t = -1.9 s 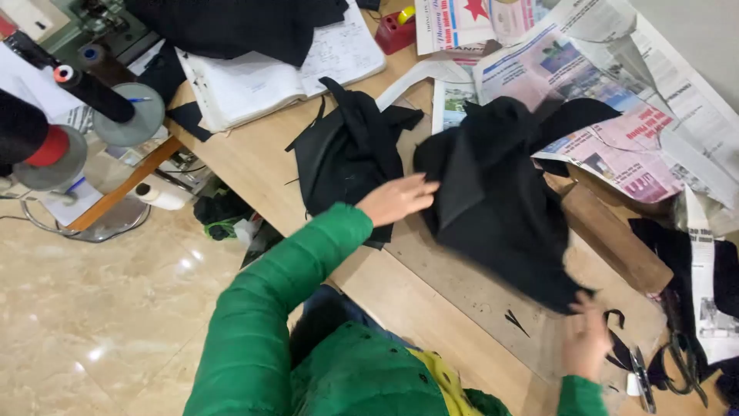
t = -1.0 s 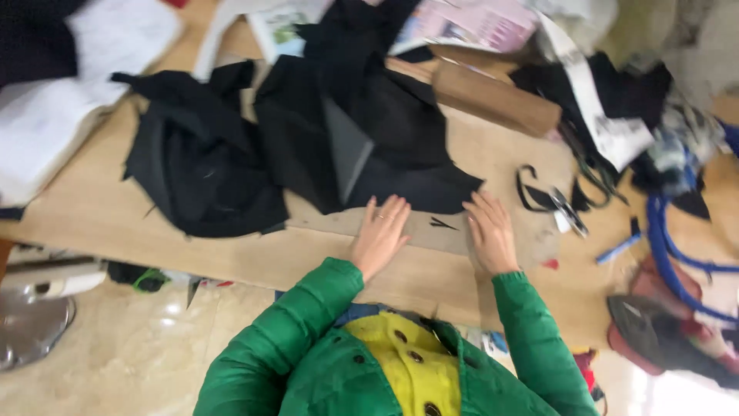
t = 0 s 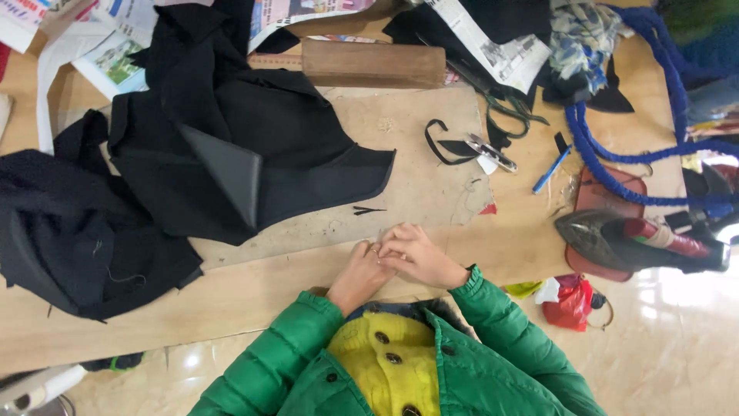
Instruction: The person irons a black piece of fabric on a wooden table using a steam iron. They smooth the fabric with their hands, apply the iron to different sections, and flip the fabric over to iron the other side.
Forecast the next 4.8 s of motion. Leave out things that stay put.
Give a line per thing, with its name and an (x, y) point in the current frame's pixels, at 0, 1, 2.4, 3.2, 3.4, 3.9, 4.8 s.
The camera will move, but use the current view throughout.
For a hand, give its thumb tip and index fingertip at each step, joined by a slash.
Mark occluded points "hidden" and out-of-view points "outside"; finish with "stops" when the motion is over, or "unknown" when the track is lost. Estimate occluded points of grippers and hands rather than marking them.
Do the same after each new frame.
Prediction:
silver thread snips: (492, 154) (492, 154) (492, 154) (492, 154) (492, 154) (438, 95) (456, 115)
curled black fabric scrap: (448, 144) (448, 144) (448, 144) (448, 144) (448, 144) (448, 144) (430, 126)
white tailor's chalk: (487, 164) hidden outside hidden hidden hidden hidden
left hand: (388, 268)/(388, 272) (360, 273)/(368, 253) outside (344, 199)/(327, 167) (360, 184)/(349, 157) (367, 194)/(360, 180) (346, 219)/(339, 202)
right hand: (379, 261)/(380, 259) (482, 165)/(482, 168) (235, 301)/(221, 299) (385, 203)/(380, 189) (430, 169)/(431, 152) (437, 103)/(439, 89) (451, 131)/(445, 129)

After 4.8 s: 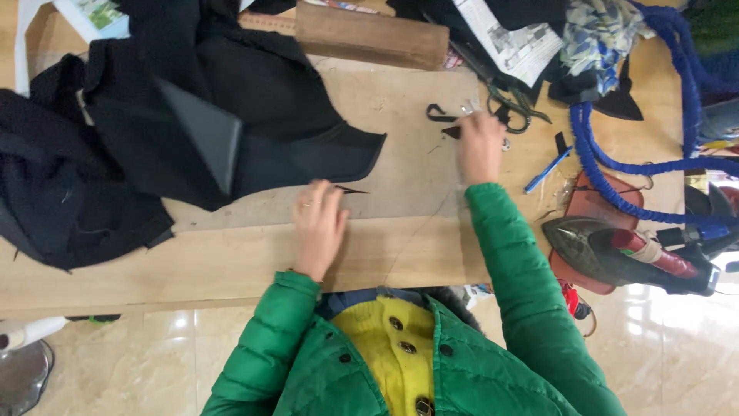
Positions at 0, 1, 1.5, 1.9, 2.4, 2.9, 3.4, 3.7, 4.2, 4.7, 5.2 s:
blue pen: (547, 170) (547, 170) (547, 170) (547, 170) (547, 170) (547, 170) (583, 147) (545, 138) (490, 96) (498, 65) (500, 87)
silver thread snips: (473, 112) (488, 124) (488, 124) (488, 124) (488, 124) (488, 124) (488, 124) (488, 124) (485, 89) (501, 63) (517, 88)
dark-handled tailor scissors: (508, 104) (508, 104) (508, 104) (508, 104) (508, 104) (508, 104) (508, 104) (508, 104) (570, 70) hidden hidden
curled black fabric scrap: (445, 120) (449, 122) (443, 113) (458, 122) (458, 122) (458, 122) (458, 122) (458, 122) (461, 106) (471, 88) (467, 90)
left hand: (344, 209)/(339, 192) (355, 201)/(350, 178) (363, 202)/(357, 179) (379, 207)/(379, 180) (390, 202)/(386, 172) stops
right hand: (465, 128)/(460, 125) (359, 193)/(356, 177) (454, 128)/(460, 108) (349, 211)/(339, 187) (387, 170)/(388, 142) (393, 163)/(403, 166) (541, 163)/(555, 153) (524, 171)/(548, 145) (487, 109)/(493, 84) (503, 79)/(515, 63) (559, 210)/(591, 179)

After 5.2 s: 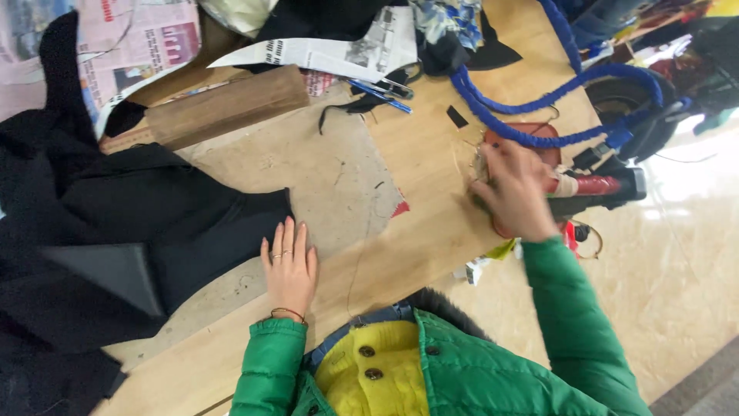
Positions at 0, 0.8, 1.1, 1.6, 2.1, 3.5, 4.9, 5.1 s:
black fabric panel with grey folded flap: (118, 231) (118, 231) (118, 231) (118, 231) (118, 231) (118, 231) (118, 231) (127, 246)
steam iron with red handle: (577, 188) (521, 197) (397, 173) (336, 165) (353, 167) (298, 192) (258, 252) (259, 255)
left hand: (312, 248)/(304, 225) (311, 229)/(303, 211) (318, 229)/(307, 211) (320, 230)/(309, 214) (319, 234)/(307, 221) (309, 258)/(288, 246) (235, 299)/(216, 290) (155, 329)/(138, 335)
right hand: (471, 187)/(483, 147) (506, 198)/(507, 162) (374, 174)/(367, 140) (313, 178)/(305, 151) (336, 176)/(327, 153) (281, 213)/(266, 193) (226, 285)/(222, 253) (225, 284)/(230, 255)

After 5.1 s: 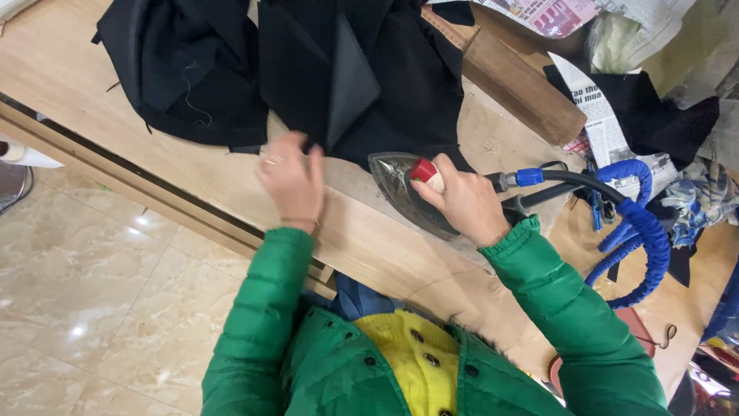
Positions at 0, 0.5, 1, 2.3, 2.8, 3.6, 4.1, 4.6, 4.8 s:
steam iron with red handle: (431, 191) (431, 191) (401, 182) (486, 206) (485, 207) (481, 205) (479, 196) (448, 173) (436, 165)
left hand: (319, 147)/(303, 137) (286, 108)/(271, 124) (282, 109)/(277, 117) (405, 176)/(410, 144) (415, 177)/(419, 149) (406, 173)/(408, 141) (406, 176)/(405, 143) (393, 196)/(392, 160) (388, 205)/(388, 170)
right hand: (416, 185)/(436, 172) (417, 189)/(436, 171) (383, 180)/(403, 164) (485, 191)/(483, 171) (444, 101)/(455, 97) (484, 170)/(477, 163) (472, 184)/(483, 156) (436, 162)/(449, 142) (424, 154)/(438, 137)

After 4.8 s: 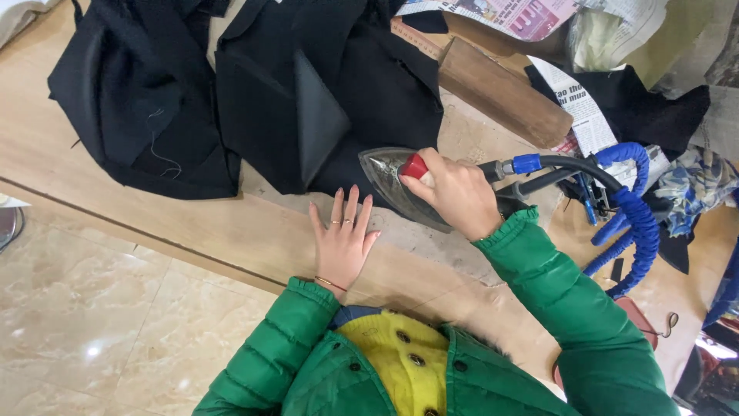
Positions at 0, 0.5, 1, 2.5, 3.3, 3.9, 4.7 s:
steam iron with red handle: (423, 183) (418, 191) (383, 189) (352, 194) (344, 193) (356, 196) (382, 198)
left hand: (377, 229)/(372, 196) (373, 238)/(363, 205) (312, 209)/(299, 197) (254, 182)/(256, 185) (259, 184)/(259, 189) (261, 183)/(258, 188) (269, 180)/(268, 181)
right hand: (407, 181)/(420, 160) (402, 196)/(411, 169) (355, 199)/(373, 177) (318, 213)/(327, 182) (310, 206)/(322, 181) (325, 210)/(337, 185) (354, 199)/(373, 180)

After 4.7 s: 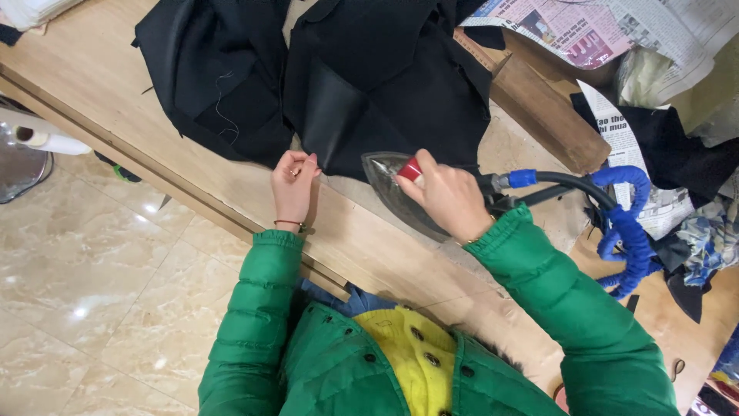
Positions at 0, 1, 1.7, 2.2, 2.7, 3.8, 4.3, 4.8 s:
steam iron with red handle: (418, 191) (453, 206) (429, 196) (422, 195) (396, 187) (416, 189) (469, 220) (467, 218)
left hand: (313, 156)/(312, 157) (379, 216)/(373, 186) (377, 213)/(373, 192) (378, 224)/(381, 217) (373, 227)/(377, 222) (384, 215)/(372, 192) (393, 221)/(391, 180) (394, 220)/(393, 181)
right hand: (399, 182)/(418, 168) (437, 203)/(456, 185) (411, 192)/(432, 172) (402, 192)/(421, 172) (368, 191)/(387, 167) (388, 187)/(410, 170) (451, 218)/(471, 207) (449, 220)/(471, 205)

